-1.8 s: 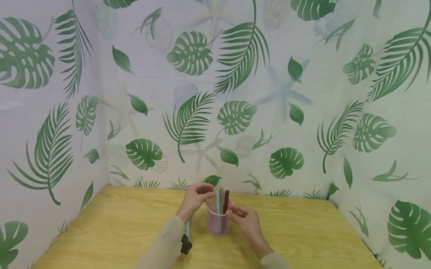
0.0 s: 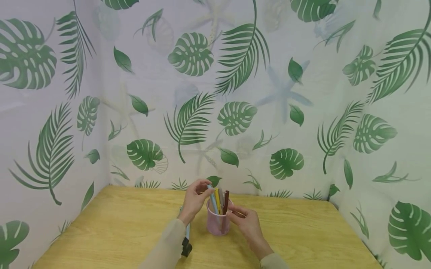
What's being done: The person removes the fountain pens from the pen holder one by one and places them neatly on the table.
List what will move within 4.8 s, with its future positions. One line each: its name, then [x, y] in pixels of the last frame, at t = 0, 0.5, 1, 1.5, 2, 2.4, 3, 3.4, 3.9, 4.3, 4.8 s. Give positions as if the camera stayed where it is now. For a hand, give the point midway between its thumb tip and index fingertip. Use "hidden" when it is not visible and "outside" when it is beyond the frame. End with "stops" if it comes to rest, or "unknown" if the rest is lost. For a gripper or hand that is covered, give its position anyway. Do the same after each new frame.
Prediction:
light blue fountain pen: [215, 204] [212, 199] [208, 193] [204, 192] [203, 193] [202, 191] [198, 193] [192, 200] [185, 206] [180, 208] [179, 210]
left hand: [219, 182] [215, 176] [209, 170] [206, 169] [204, 170] [204, 168] [202, 170] [198, 175] [195, 180] [193, 182] [191, 184]

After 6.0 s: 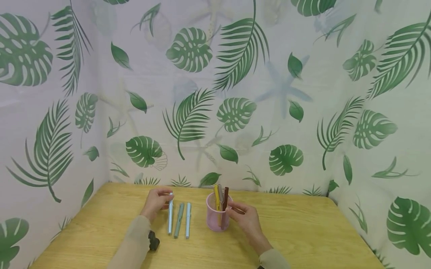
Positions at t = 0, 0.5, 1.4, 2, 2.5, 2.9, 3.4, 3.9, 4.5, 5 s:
left hand: [183, 189] [185, 193] [186, 197] [186, 197] [186, 197] [185, 197] [185, 192] [187, 190] [193, 187] [199, 184]

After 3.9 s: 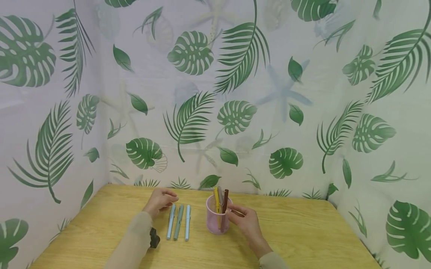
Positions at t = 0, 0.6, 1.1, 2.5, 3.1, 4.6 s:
left hand: [187, 192] [193, 189] [199, 186] [220, 184] [223, 185] [221, 181]

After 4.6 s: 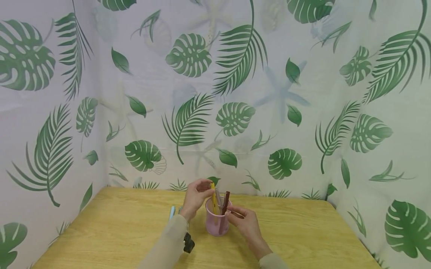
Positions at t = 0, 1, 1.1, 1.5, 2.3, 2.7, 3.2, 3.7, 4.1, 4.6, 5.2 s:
yellow fountain pen: [215, 203] [211, 195] [210, 195] [208, 192] [202, 191] [197, 195] [191, 199] [179, 204] [176, 207] [172, 209] [167, 216]
left hand: [220, 182] [216, 173] [215, 173] [213, 171] [207, 169] [202, 173] [196, 176] [188, 181] [185, 183] [183, 186] [181, 192]

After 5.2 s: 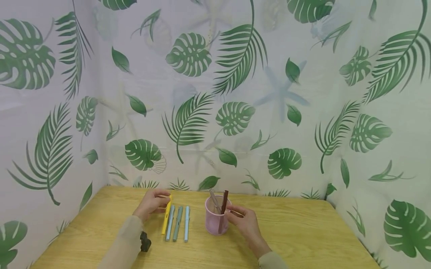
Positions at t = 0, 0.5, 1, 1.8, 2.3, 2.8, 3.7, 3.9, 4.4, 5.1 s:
yellow fountain pen: [166, 215] [166, 220] [162, 222] stops
left hand: [181, 192] [179, 198] [178, 200] [177, 200] [177, 201] [176, 198] [187, 188] [190, 190] [198, 189] [210, 187]

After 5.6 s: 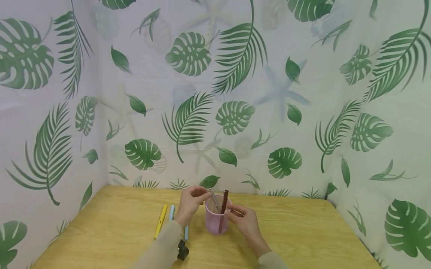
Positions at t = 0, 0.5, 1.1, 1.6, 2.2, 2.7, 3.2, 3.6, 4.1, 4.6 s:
pale gray fountain pen: [217, 205] [217, 205] [217, 205] [217, 205] [216, 204] [214, 199] [212, 195] [210, 192] [207, 191] [203, 191]
left hand: [216, 186] [218, 186] [221, 188] [221, 187] [220, 184] [219, 177] [218, 172] [214, 169] [210, 168] [206, 168]

